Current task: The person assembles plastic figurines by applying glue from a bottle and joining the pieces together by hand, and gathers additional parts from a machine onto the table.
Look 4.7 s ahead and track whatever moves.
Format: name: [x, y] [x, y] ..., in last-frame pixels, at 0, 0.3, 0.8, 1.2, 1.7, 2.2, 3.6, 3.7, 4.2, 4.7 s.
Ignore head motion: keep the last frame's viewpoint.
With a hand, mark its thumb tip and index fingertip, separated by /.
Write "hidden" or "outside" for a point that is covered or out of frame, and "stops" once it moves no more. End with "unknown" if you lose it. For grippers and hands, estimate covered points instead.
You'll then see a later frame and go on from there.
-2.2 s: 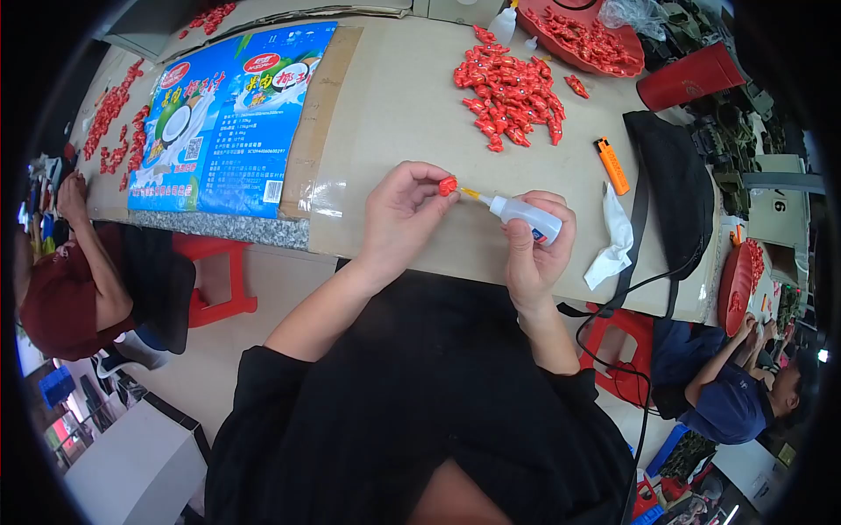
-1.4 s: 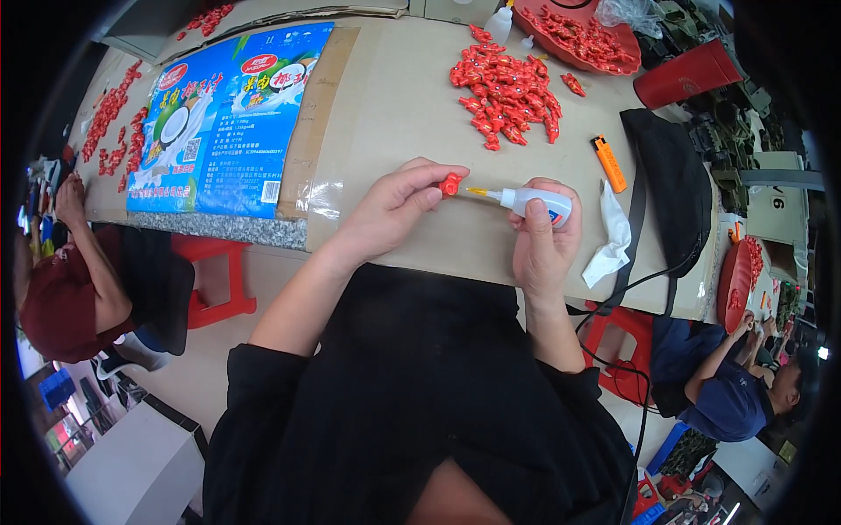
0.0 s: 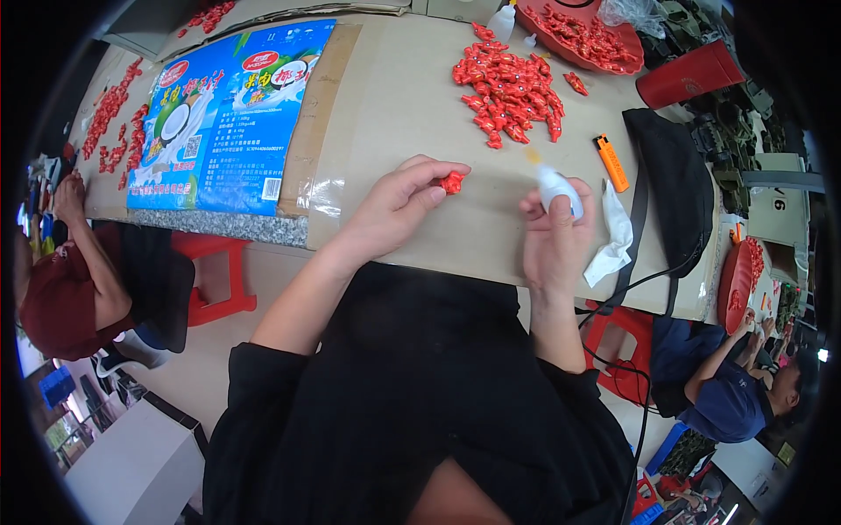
red plastic figurine body: [452, 182] [450, 179] [445, 177] [450, 181] [452, 191] [463, 212] stops
small red figurine part: hidden hidden hidden hidden [499, 196] [481, 214] [471, 226] stops
left hand: [446, 193]/[467, 175] [446, 193]/[463, 171] [440, 187]/[451, 161] [439, 190]/[443, 174] [434, 185]/[451, 181] [450, 210]/[462, 205] [455, 222]/[464, 217] [456, 222]/[465, 216] [461, 226]/[471, 211] [462, 226]/[471, 212]
right hand: [550, 203]/[556, 183] [564, 190]/[589, 178] [495, 164]/[508, 155] [498, 159]/[506, 158] [515, 200]/[501, 190] [496, 216]/[489, 209] [477, 229]/[475, 225] stops

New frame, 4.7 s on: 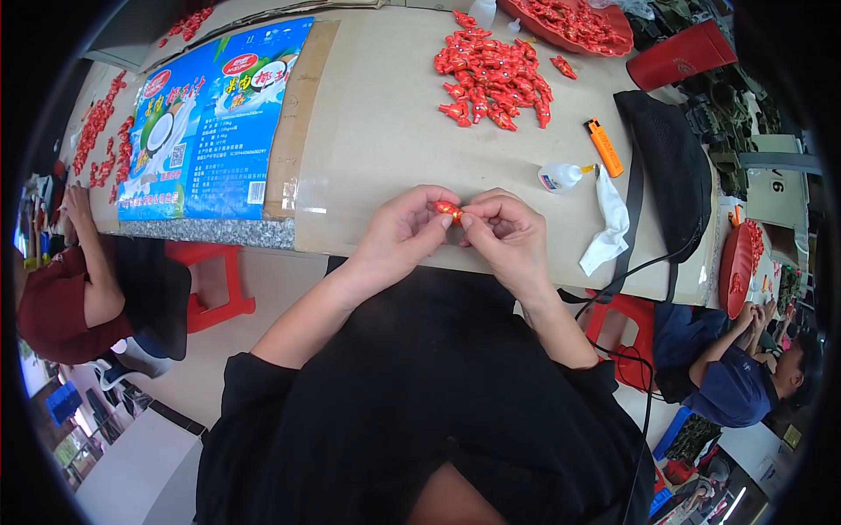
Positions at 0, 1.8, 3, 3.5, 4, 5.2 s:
white tissue: [610, 224] [610, 224] [610, 224] [610, 224] [610, 224] [607, 194]

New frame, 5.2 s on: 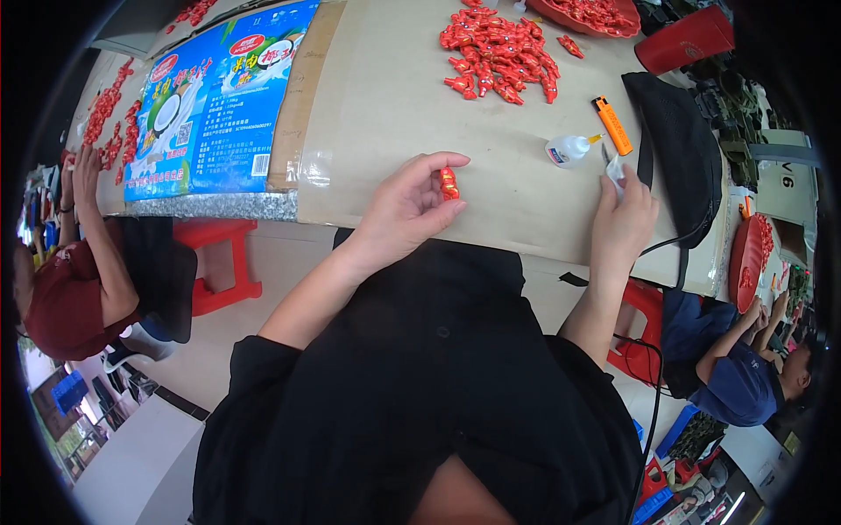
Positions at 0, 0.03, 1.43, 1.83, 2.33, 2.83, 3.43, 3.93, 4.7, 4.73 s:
small red figurine part: [452, 196] [452, 196] hidden hidden [468, 194] [468, 190] [465, 194] [465, 195] [472, 192] [471, 191]
white tissue: [615, 172] [610, 170] [487, 216] [492, 218] [626, 190] [631, 208] stops
left hand: [461, 207]/[466, 164] [461, 206]/[467, 163] [463, 215]/[477, 170] [466, 215]/[477, 169] [461, 201]/[471, 165] [456, 192]/[467, 172] [458, 195]/[464, 177] [457, 198]/[462, 181] [452, 187]/[462, 173] [452, 187]/[462, 172]
right hand: [615, 179]/[632, 174] [613, 181]/[629, 176] [467, 197]/[471, 193] [483, 199]/[486, 194] [615, 185]/[630, 179] [478, 199]/[477, 191] [473, 198]/[473, 195] [472, 198]/[473, 198] [484, 188]/[477, 188] [484, 188]/[477, 188]

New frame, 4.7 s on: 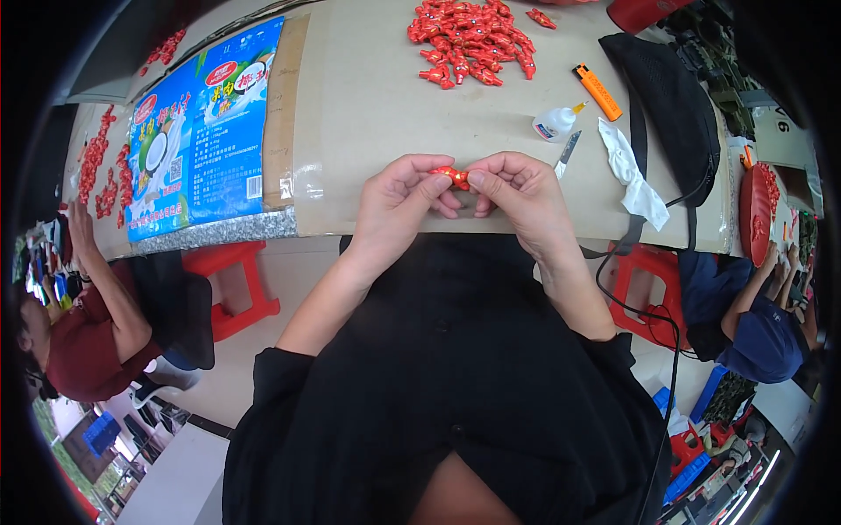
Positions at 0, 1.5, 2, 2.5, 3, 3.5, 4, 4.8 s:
bunch of red figurine bodies: [119, 188] [119, 188] [119, 188] [119, 188] [125, 182] [129, 176] [138, 162] [148, 156]
left hand: [445, 178]/[453, 162] [455, 48]/[432, 29] [273, 67]/[261, 51] [111, 211]/[108, 214] [121, 175]/[125, 171] [108, 175]/[121, 168] [130, 122]/[144, 113] [148, 150]/[142, 142]
right hand: [477, 175]/[471, 176] [548, 142]/[588, 114] [583, 149]/[605, 151] [489, 136]/[507, 117] [445, 128]/[448, 107] [443, 135]/[446, 117] [447, 139]/[452, 120] [434, 132]/[432, 118]

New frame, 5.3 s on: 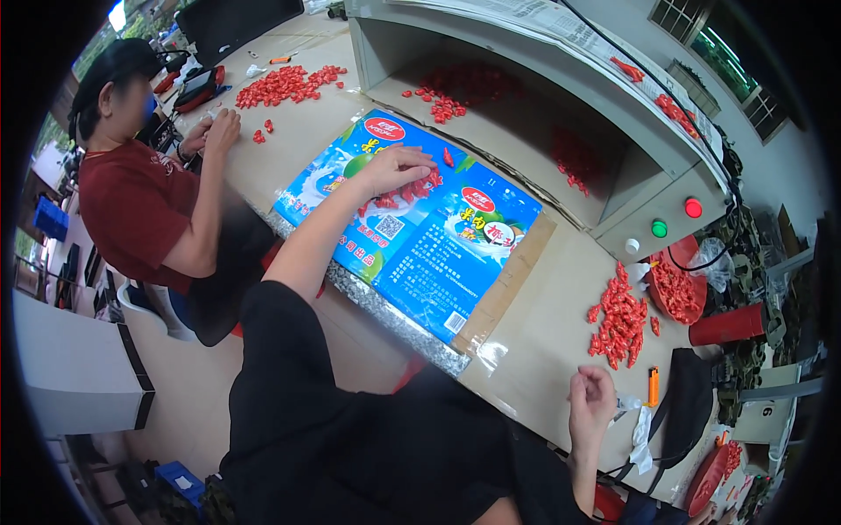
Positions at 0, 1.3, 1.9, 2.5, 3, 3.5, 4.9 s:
bunch of red figurine bodies: [407, 189] [494, 254] [551, 343] [553, 323] stops
handful of small red figurine parts: [573, 157] [573, 157] [573, 157] [573, 157] [567, 165] [549, 144] [588, 380]
left hand: [429, 174]/[434, 167] [486, 220]/[485, 216] [562, 282]/[563, 285] [567, 255]/[570, 250] [589, 167]/[582, 151] [574, 131]/[561, 124] [588, 384]/[594, 374]
right hand: [576, 382]/[581, 373] [494, 210]/[485, 210] [562, 296]/[568, 281] [596, 314]/[597, 304] [571, 345]/[578, 333] [580, 344]/[586, 339] [633, 427]/[635, 419]

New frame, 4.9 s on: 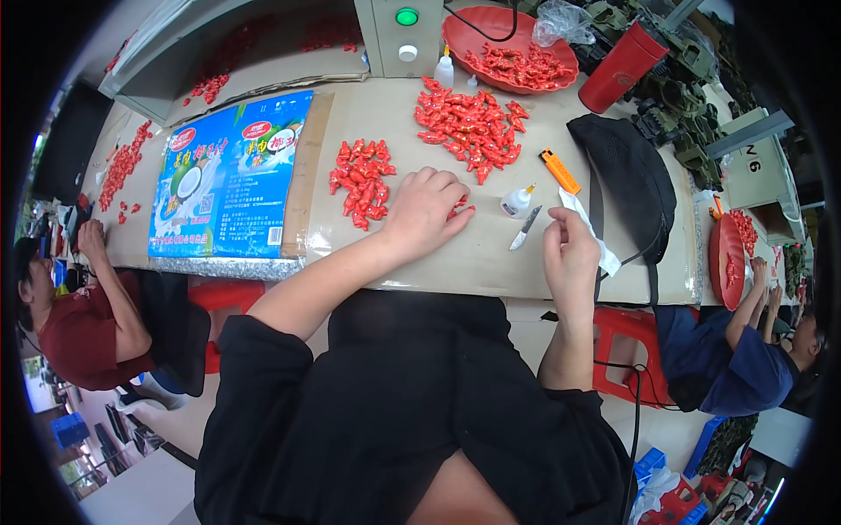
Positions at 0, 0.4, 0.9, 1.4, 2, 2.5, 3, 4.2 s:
white glue bottle with yellow nozzle: [516, 201] [516, 201] [522, 199] [520, 201] [500, 183] [479, 194] [474, 196] [467, 207]
red plastic figurine body: hidden hidden [367, 224] [355, 228] [410, 205] stops
left hand: [466, 211]/[465, 197] [436, 213]/[438, 199] [376, 237]/[367, 217] [368, 242]/[360, 226] [421, 219]/[415, 199] [423, 226]/[416, 205] [421, 214]/[414, 200] [423, 218]/[414, 201]
right hand: [558, 229]/[556, 219] [546, 220]/[557, 199] [515, 209]/[540, 191] [528, 201]/[530, 184] [526, 182]/[512, 172] [494, 200]/[491, 185] [483, 203]/[489, 188] [467, 220]/[483, 199]

